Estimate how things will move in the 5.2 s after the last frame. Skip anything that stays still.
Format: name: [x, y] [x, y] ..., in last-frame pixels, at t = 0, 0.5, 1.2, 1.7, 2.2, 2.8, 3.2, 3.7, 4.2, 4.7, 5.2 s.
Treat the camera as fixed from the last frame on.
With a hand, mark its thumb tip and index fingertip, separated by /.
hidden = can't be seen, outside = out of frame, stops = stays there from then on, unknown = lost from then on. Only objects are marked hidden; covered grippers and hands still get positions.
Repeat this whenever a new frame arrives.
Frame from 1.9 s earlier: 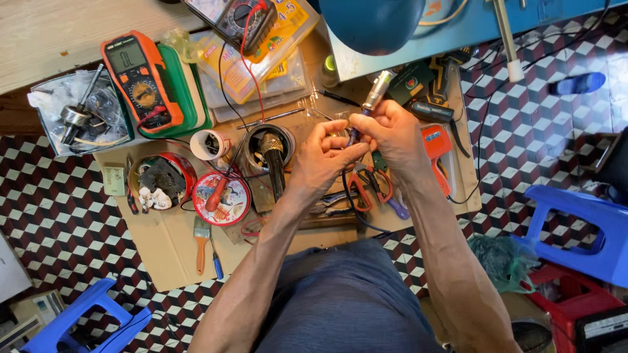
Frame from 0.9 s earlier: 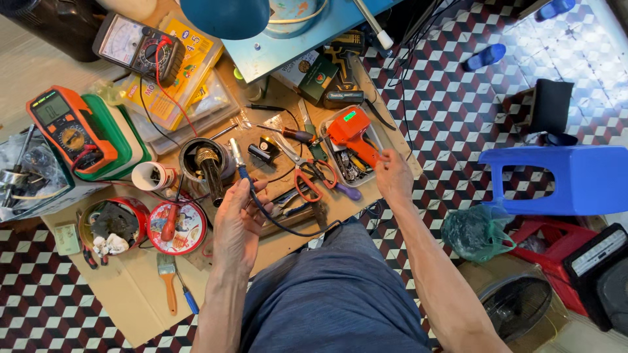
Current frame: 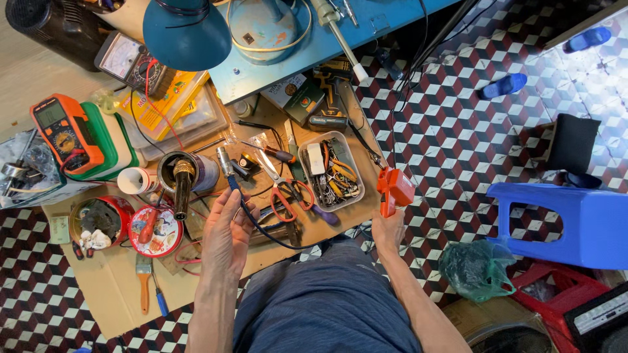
black cable with metal plug and blue sleeve: [233, 182] [233, 178] [229, 173] [155, 112] [198, 110] [215, 93] [233, 90] [243, 96] stops
orange soldering gun: [394, 188] [382, 182] stops
thin looped metal wire tool: hidden hidden hidden hidden [322, 160] [333, 157] [314, 130] [284, 78] [276, 80] stops
left hand: [231, 197]/[234, 191] [229, 191]/[236, 184] [225, 187]/[236, 178] [160, 123]/[167, 116] [201, 113]/[207, 112] [210, 91]/[220, 91] [220, 77]/[228, 74] [230, 86]/[240, 84] stops
right hand: [375, 209]/[391, 209] [375, 197]/[379, 197] [357, 187]/[358, 188] [373, 177]/[380, 176] [328, 157]/[334, 155] [323, 164]/[330, 160] [312, 131]/[311, 131] [261, 79]/[265, 79] [246, 85]/[251, 79] stops

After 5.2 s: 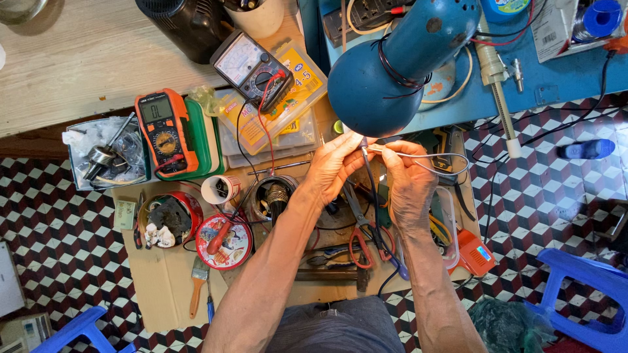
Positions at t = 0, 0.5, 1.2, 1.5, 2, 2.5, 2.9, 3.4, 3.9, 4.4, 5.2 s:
thin looped metal wire tool: [426, 156] [416, 166] [418, 167] [416, 168] [407, 175] [425, 162] [427, 161] [427, 166] [424, 166] [414, 168] [409, 169]
left hand: [355, 135]/[367, 133] [352, 136]/[363, 134] [352, 135]/[365, 135] [351, 135]/[364, 134] [349, 138]/[360, 135] [350, 136]/[362, 134] [352, 134]/[366, 134] [350, 133]/[357, 138] stops
right hand: [388, 154]/[391, 145] [378, 157]/[380, 148] [382, 160]/[384, 150] [382, 159]/[383, 152] [371, 161]/[372, 152] [384, 157]/[386, 150] [392, 154]/[393, 148] [391, 159]/[393, 153] [385, 160]/[387, 154] [378, 161]/[381, 154] [377, 160]/[377, 152]

